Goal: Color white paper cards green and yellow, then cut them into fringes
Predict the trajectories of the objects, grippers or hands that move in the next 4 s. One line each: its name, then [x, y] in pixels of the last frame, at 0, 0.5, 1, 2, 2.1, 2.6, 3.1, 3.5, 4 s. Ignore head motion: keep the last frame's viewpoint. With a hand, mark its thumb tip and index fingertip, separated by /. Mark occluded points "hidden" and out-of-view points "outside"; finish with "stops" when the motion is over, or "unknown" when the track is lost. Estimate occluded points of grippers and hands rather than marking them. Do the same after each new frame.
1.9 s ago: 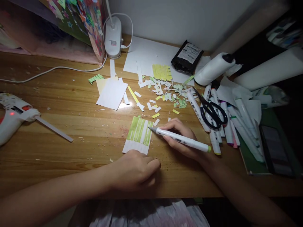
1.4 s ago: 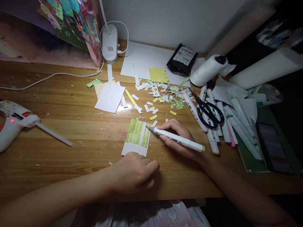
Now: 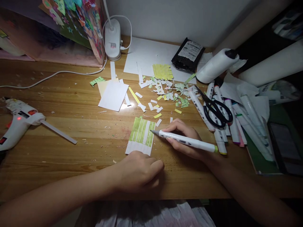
white marker with lime-green end: [186, 141] [185, 144] [186, 145] [187, 143] [183, 148] [180, 151] [179, 151] [179, 148] [178, 144]
right hand: [167, 139]/[165, 135] [166, 143]/[163, 138] [167, 143]/[164, 139] [168, 142]/[164, 136] [166, 148]/[161, 142] [163, 150]/[158, 144] [162, 151]/[158, 144] [163, 147]/[158, 141] [163, 141]/[159, 134]

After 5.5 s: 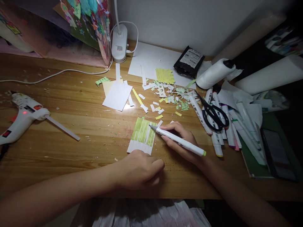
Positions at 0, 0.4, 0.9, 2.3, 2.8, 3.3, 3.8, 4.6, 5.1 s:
white marker with lime-green end: [179, 140] [180, 144] [180, 148] [181, 149] [180, 148] [179, 147] [181, 144] [180, 142] [179, 138]
right hand: [164, 137]/[161, 130] [164, 140]/[160, 135] [163, 146]/[159, 140] [164, 148]/[160, 142] [164, 148]/[159, 142] [164, 144]/[160, 139] [165, 142]/[162, 138] [165, 140]/[162, 134] [165, 135]/[162, 128]

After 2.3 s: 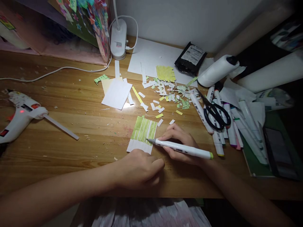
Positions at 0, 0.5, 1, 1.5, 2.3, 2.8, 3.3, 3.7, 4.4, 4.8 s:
white marker with lime-green end: [181, 148] [181, 148] [180, 147] [181, 143] [180, 141] [179, 137] [179, 137] [180, 136] stops
right hand: [165, 147]/[160, 141] [164, 147]/[159, 142] [164, 143]/[160, 139] [165, 141]/[162, 137] [165, 139]/[162, 133] [165, 134]/[162, 127] [164, 134]/[162, 126] [165, 133]/[163, 127] [165, 136]/[163, 131] [166, 135]/[163, 131]

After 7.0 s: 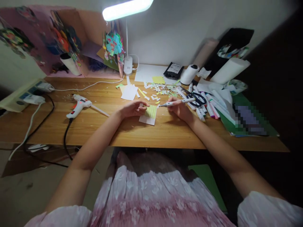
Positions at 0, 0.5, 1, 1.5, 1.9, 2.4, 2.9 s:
white marker with lime-green end: [177, 103] [172, 104] [170, 105] [170, 109] [170, 112] [170, 113] [173, 107]
white marker cap: hidden hidden hidden [137, 106] [137, 108] [138, 108] [144, 109]
left hand: [147, 104]/[147, 107] [151, 117]/[151, 119] [144, 105]/[142, 105] [145, 109]/[141, 108] [145, 109]/[141, 108] [144, 109]/[142, 108] [145, 112]/[148, 104]
right hand: [172, 101]/[171, 105] [166, 103]/[161, 102] [158, 106]/[160, 107] [158, 110]/[160, 111] [158, 114]/[159, 114] [157, 115]/[158, 114] [161, 109]/[161, 106]

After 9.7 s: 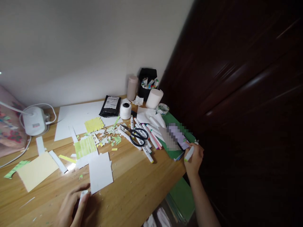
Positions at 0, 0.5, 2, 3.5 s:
white marker with lime-green end: [191, 152] [168, 164] [115, 162] [115, 158]
blank white paper cards: [101, 172] [101, 172] [106, 180] [106, 176]
white marker cap: [84, 195] [95, 198] hidden [102, 189]
left hand: [87, 197]/[89, 192] [95, 202]/[97, 187] [108, 199]/[109, 188] [104, 190]/[105, 183]
right hand: [188, 149]/[188, 144] [160, 155]/[156, 151] [107, 167]/[106, 165] [107, 165]/[105, 161]

